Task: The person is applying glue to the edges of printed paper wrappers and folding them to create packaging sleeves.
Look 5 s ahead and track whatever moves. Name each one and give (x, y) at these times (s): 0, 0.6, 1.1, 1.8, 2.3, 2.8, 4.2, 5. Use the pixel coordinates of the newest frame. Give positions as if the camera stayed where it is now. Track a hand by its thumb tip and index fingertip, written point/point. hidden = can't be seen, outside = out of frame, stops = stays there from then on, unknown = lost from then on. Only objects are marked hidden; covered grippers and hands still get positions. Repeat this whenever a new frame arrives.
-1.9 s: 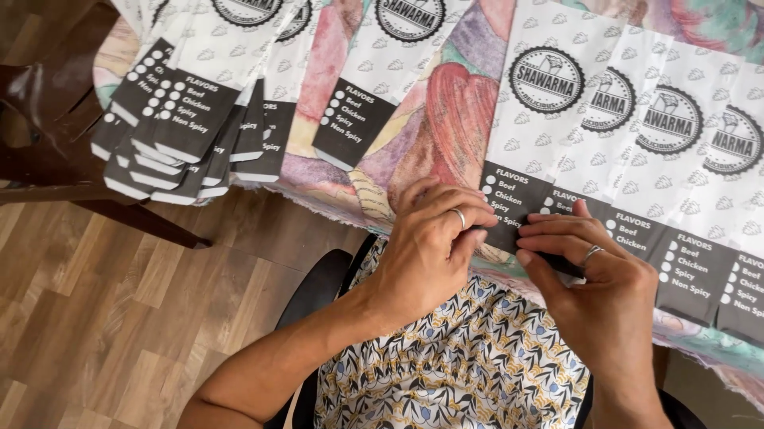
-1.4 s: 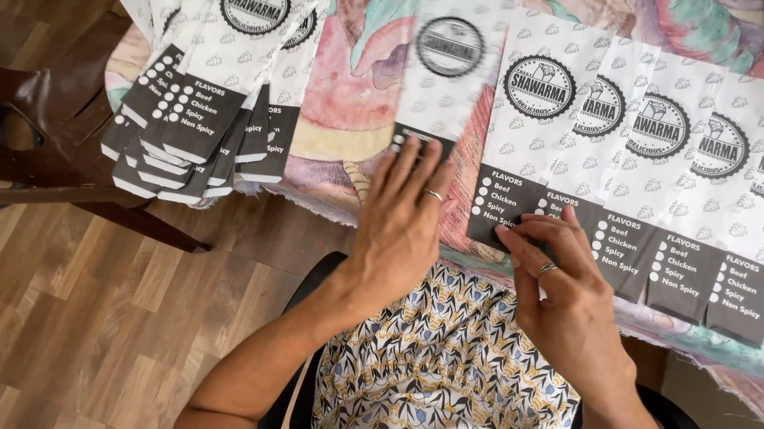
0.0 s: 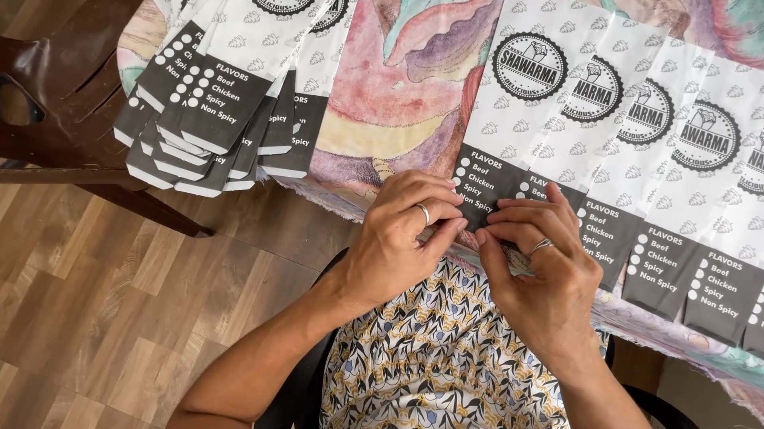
printed shawarma paper wrapper: (516, 111) (502, 126) stops
printed shawarma paper wrapper: hidden (303, 64) (437, 95) (441, 92) (436, 92) (432, 95) (443, 102) (443, 102)
left hand: (466, 219)/(457, 216) (335, 146)/(356, 115) (416, 181)/(448, 116) (412, 183)/(419, 166) (399, 211)/(398, 200) (413, 209)/(395, 190) (377, 153)/(372, 103) (350, 179)/(338, 177)
right hand: (479, 229)/(483, 234) (485, 243)/(486, 240) (483, 249)/(480, 239) (484, 239)/(465, 225) (412, 223)/(415, 216) (416, 214)/(422, 207) (425, 218)/(413, 198) (367, 188)/(367, 196)

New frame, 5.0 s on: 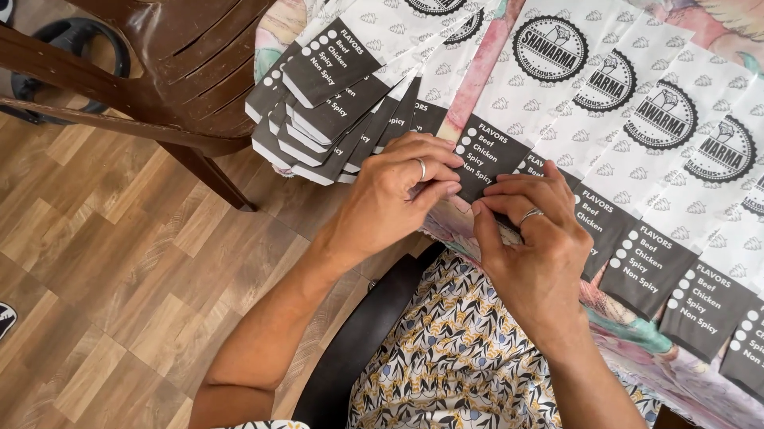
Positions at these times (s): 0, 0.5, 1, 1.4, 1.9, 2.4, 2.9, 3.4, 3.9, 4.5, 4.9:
printed shawarma paper wrapper: hidden hidden (401, 32) (395, 24) (431, 57) (459, 79) (493, 90) (477, 72) (474, 68) stops
pile of printed shawarma wrappers: (372, 66) (372, 66) (362, 50) (357, 45) (347, 36) stops
left hand: (464, 187)/(454, 183) (429, 168)/(451, 169) (439, 126)/(353, 2) (367, 75)/(365, 20) (417, 118)/(418, 124) (397, 130)/(445, 85) (445, 121)/(423, 75) (380, 101)/(414, 65) (420, 180)/(426, 163) (413, 167)/(416, 162) (423, 164)/(421, 144)
right hand: (479, 199)/(480, 207) (476, 206)/(479, 199) (480, 208)/(480, 201) (483, 208)/(484, 204) (478, 205)/(481, 200) (480, 207)/(478, 188) (470, 197)/(461, 174) (419, 195)/(433, 162) (449, 216)/(468, 193) (431, 176)/(436, 176) (443, 177)/(442, 177)

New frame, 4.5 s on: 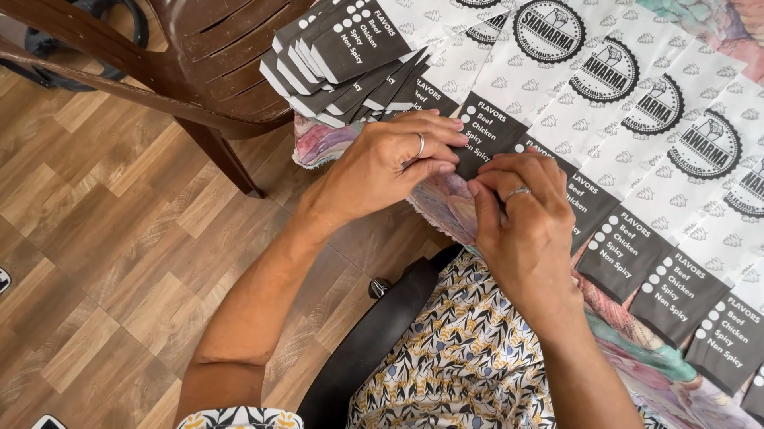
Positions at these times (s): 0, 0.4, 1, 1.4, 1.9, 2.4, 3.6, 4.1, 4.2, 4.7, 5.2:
left hand: (454, 168)/(458, 163) (463, 166)/(465, 145) (521, 193)/(537, 200) outside outside outside outside outside outside outside outside
right hand: (473, 178)/(478, 179) (482, 181)/(483, 180) (611, 256)/(639, 232) outside outside outside outside outside outside outside outside

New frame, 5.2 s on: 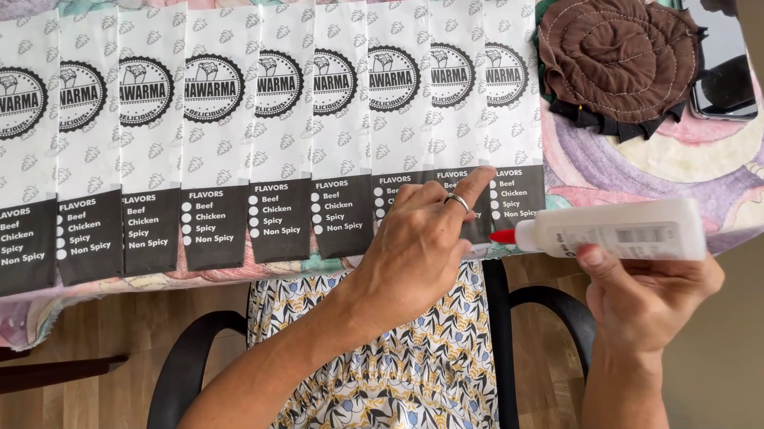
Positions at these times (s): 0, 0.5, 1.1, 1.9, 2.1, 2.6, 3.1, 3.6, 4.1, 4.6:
white glue bottle with red tip: (606, 231) (575, 231) (557, 233) (568, 226) (531, 227) (546, 225) (489, 226) (524, 220) (418, 221) (464, 221)
left hand: (464, 244)/(484, 166) (468, 256)/(476, 167) (434, 230)/(474, 164) (404, 232)/(411, 163) (403, 257)/(406, 166) (405, 246)/(400, 166) (380, 239)/(398, 166) (345, 240)/(336, 163) (341, 267)/(317, 177) (337, 244)/(326, 175)
right hand: (584, 252)/(622, 246) (555, 256)/(634, 249) (538, 255)/(580, 246) (551, 252)/(626, 244) (512, 255)/(582, 235) (532, 252)/(605, 238) (472, 249)/(509, 230) (512, 241)/(574, 239) (408, 251)/(447, 225) (457, 245)/(519, 224)

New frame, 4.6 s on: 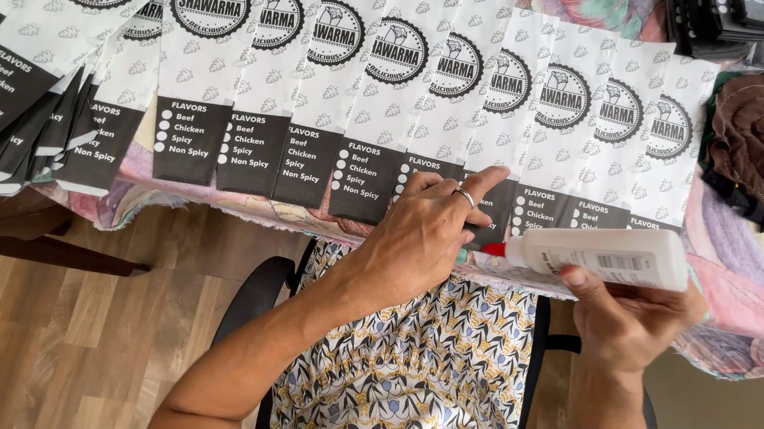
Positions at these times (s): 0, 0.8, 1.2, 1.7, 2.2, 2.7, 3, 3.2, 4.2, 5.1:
white glue bottle with red tip: (593, 256) (557, 238) (490, 217) (535, 234) (545, 232) (509, 226) (582, 233) (516, 212) (483, 211) (424, 192)
left hand: (466, 237)/(501, 172) (423, 235)/(442, 153) (397, 248)/(428, 154) (411, 231)/(426, 154) (388, 228)/(424, 152) (385, 232)/(428, 158) (397, 210)/(417, 154) (353, 204)/(350, 132) (353, 217)/(344, 139) (294, 203)/(266, 120)
right hand: (570, 276)/(666, 278) (535, 261)/(620, 256) (466, 239)/(502, 240) (514, 258)/(594, 254) (526, 254)/(606, 255) (490, 245)/(563, 245) (553, 247)/(604, 233) (496, 232)/(572, 240) (467, 234)/(535, 237) (404, 208)/(426, 207)

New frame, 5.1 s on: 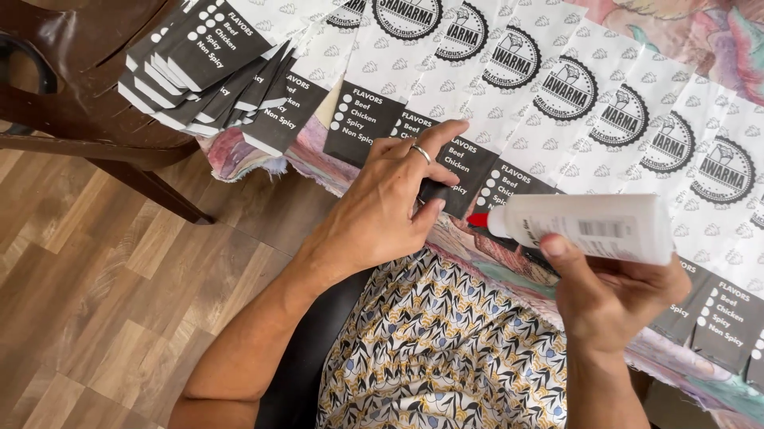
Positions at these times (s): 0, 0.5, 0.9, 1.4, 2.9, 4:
white glue bottle with red tip: (578, 226) (517, 193) (560, 214) (508, 188) (516, 191) (465, 160)
left hand: (443, 204)/(462, 125) (411, 214)/(444, 124) (414, 213)/(431, 122) (422, 221)/(432, 124) (407, 185)/(435, 116) (362, 192)/(367, 91)
right hand: (551, 236)/(574, 242) (492, 202)/(519, 207) (533, 223)/(565, 217) (482, 202)/(510, 184) (492, 201)/(519, 202) (441, 174)/(462, 160)

